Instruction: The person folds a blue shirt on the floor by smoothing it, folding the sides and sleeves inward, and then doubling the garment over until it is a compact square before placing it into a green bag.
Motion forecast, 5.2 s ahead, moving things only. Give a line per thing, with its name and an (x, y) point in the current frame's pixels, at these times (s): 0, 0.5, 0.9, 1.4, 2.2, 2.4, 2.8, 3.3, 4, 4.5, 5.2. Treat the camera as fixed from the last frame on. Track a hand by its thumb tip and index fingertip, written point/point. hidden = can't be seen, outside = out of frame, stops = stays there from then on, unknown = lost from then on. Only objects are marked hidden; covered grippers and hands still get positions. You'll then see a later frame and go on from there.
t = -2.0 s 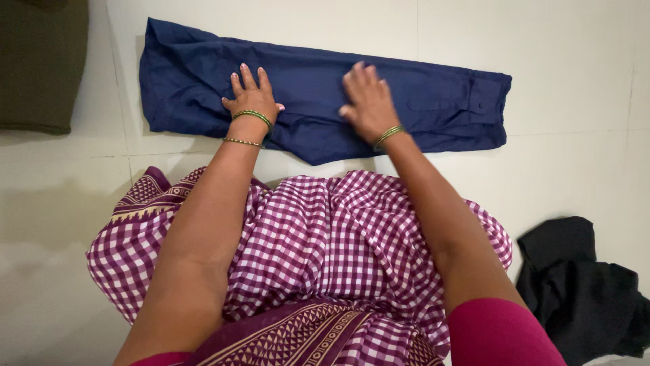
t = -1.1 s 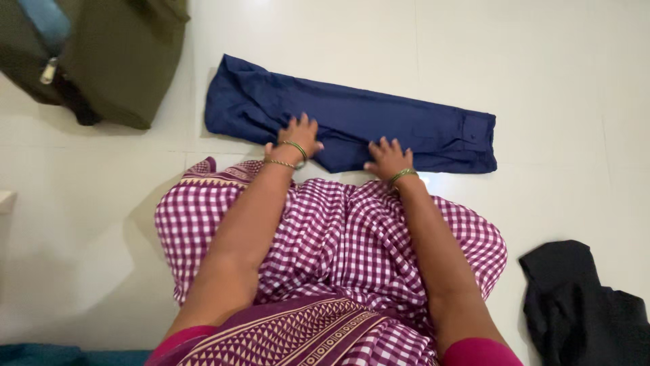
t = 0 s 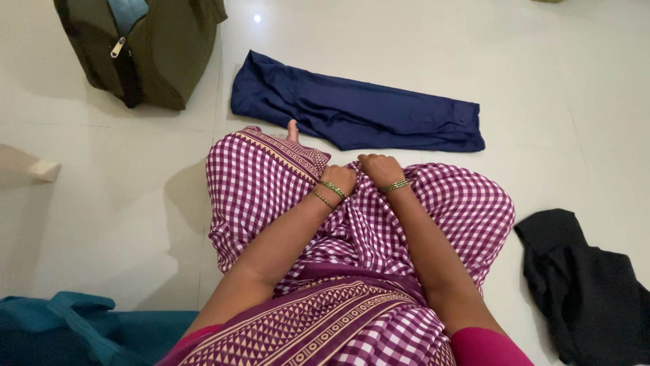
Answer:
navy blue garment: (352, 114) (352, 114) (352, 114) (352, 114) (352, 114) (354, 97) (367, 91) (364, 81) (358, 68) (355, 53) (355, 53)
left hand: (350, 176)/(347, 179) (345, 178)/(343, 176) (343, 172)/(342, 169) (340, 173)/(338, 170) (289, 78)/(282, 73) (254, 47)/(245, 47) (250, 79)/(242, 73) (240, 52)/(242, 48) (250, 46)/(245, 51) (297, 82)/(290, 67) (296, 78)/(286, 60)
right hand: (362, 165)/(363, 161) (355, 166)/(353, 163) (350, 156)/(345, 153) (348, 155)/(341, 151) (347, 165)/(338, 159) (343, 162)/(335, 157) (343, 121)/(346, 90) (344, 127)/(346, 98) stops

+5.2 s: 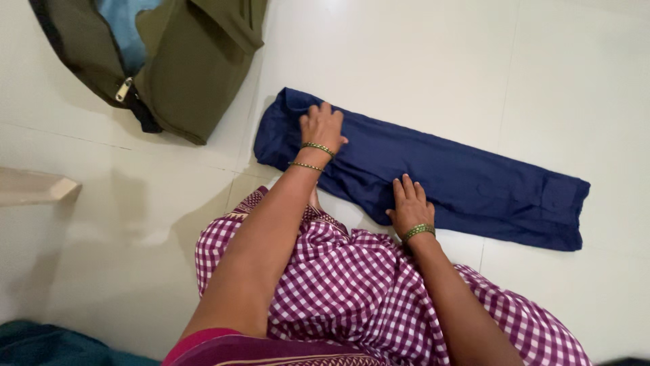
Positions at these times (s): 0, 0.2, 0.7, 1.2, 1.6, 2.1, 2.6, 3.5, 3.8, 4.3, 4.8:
left hand: (346, 143)/(338, 121) (352, 169)/(354, 146) (366, 185)/(374, 171) (386, 165)/(378, 135) (373, 169)/(370, 138) (370, 169)/(368, 137) (377, 163)/(364, 127) unknown
right hand: (388, 212)/(397, 179) (391, 212)/(398, 178) (403, 199)/(410, 176) (423, 168)/(442, 157) (377, 162)/(406, 138) (421, 162)/(442, 148) (487, 172)/(512, 165) (500, 172)/(527, 165) (501, 170)/(528, 162) (495, 165)/(523, 159) (504, 166)/(537, 170)

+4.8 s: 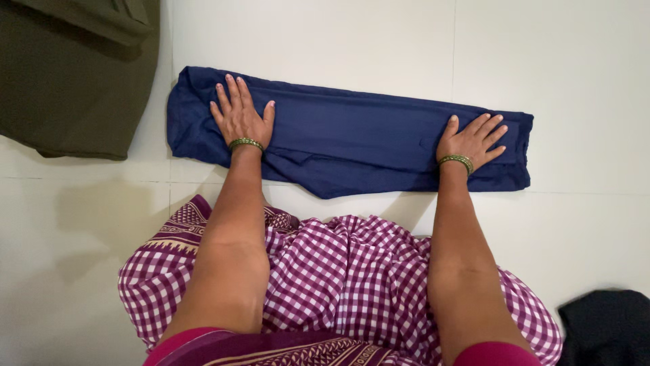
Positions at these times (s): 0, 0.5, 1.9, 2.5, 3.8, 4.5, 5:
left hand: (272, 103)/(236, 78) (289, 96)/(254, 71) (265, 107)/(237, 87) (264, 105)/(235, 86) (359, 116)/(337, 82) (284, 102)/(249, 80) (281, 104)/(247, 83)
right hand: (455, 117)/(489, 115) (453, 114)/(488, 111) (391, 98)/(434, 77) (454, 111)/(484, 101) (458, 111)/(490, 101) (458, 112)/(490, 103) (386, 100)/(406, 87)

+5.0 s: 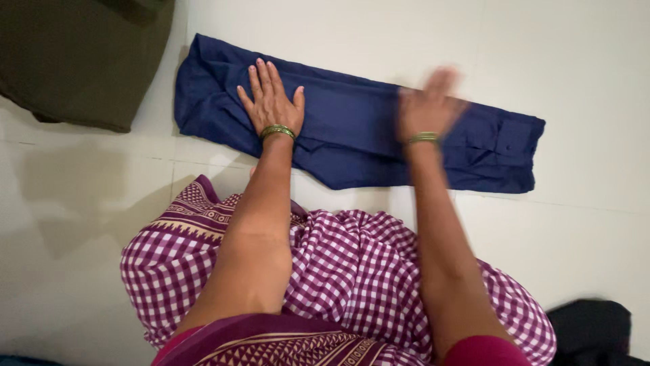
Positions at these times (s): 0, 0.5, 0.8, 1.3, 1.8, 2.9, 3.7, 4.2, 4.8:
left hand: (300, 87)/(267, 60) (303, 87)/(270, 60) (302, 84)/(269, 58) (365, 116)/(352, 82) (286, 78)/(262, 49) (281, 125)/(266, 105) (355, 179)/(347, 151) (354, 179)/(345, 153) (357, 157)/(346, 139)
right hand: (404, 95)/(425, 84) (444, 112)/(469, 95) (486, 121)/(518, 114) (490, 123)/(525, 118) (489, 125)/(522, 120) (508, 145)/(522, 141) (500, 161)/(538, 182) (493, 154)/(513, 162) (484, 129)/(497, 123)

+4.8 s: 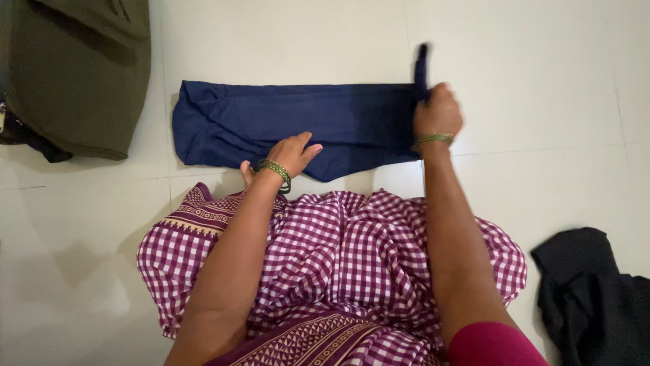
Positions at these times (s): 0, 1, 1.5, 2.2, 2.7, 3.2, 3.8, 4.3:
navy blue garment: (305, 122) (286, 121) stops
left hand: (319, 147)/(308, 134) (318, 155)/(307, 148) (320, 159)/(309, 151) stops
right hand: (426, 102)/(435, 94) (377, 96)/(391, 81) (350, 116)/(365, 92) (323, 131)/(333, 99) (368, 106)/(383, 86) (326, 131)/(333, 104) (380, 96)/(385, 87) (345, 185)/(337, 176)

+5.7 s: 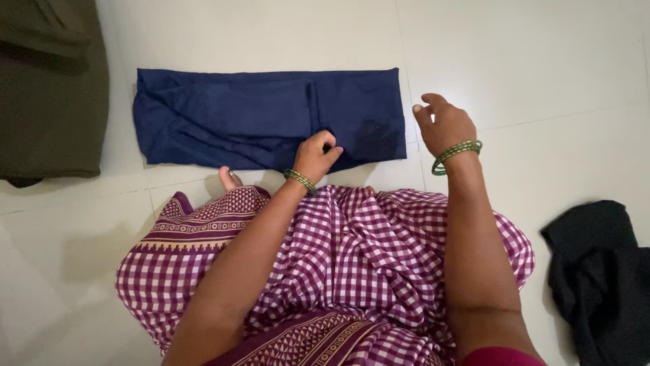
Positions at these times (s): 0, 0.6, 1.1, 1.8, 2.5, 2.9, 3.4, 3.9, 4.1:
left hand: (339, 149)/(331, 148) (326, 148)/(321, 150) (336, 143)/(319, 152) (327, 131)/(319, 128) (331, 152)/(328, 129) (311, 131)/(304, 113) (327, 142)/(323, 121) (311, 120)/(304, 107) (317, 123)/(311, 107)
right hand: (418, 107)/(426, 99) (397, 124)/(399, 113) (370, 156)/(358, 138) (349, 170)/(339, 152) (357, 168)/(347, 149) (358, 166)/(350, 148) (376, 155)/(365, 135) (381, 134)/(382, 121) (380, 134)/(382, 120)

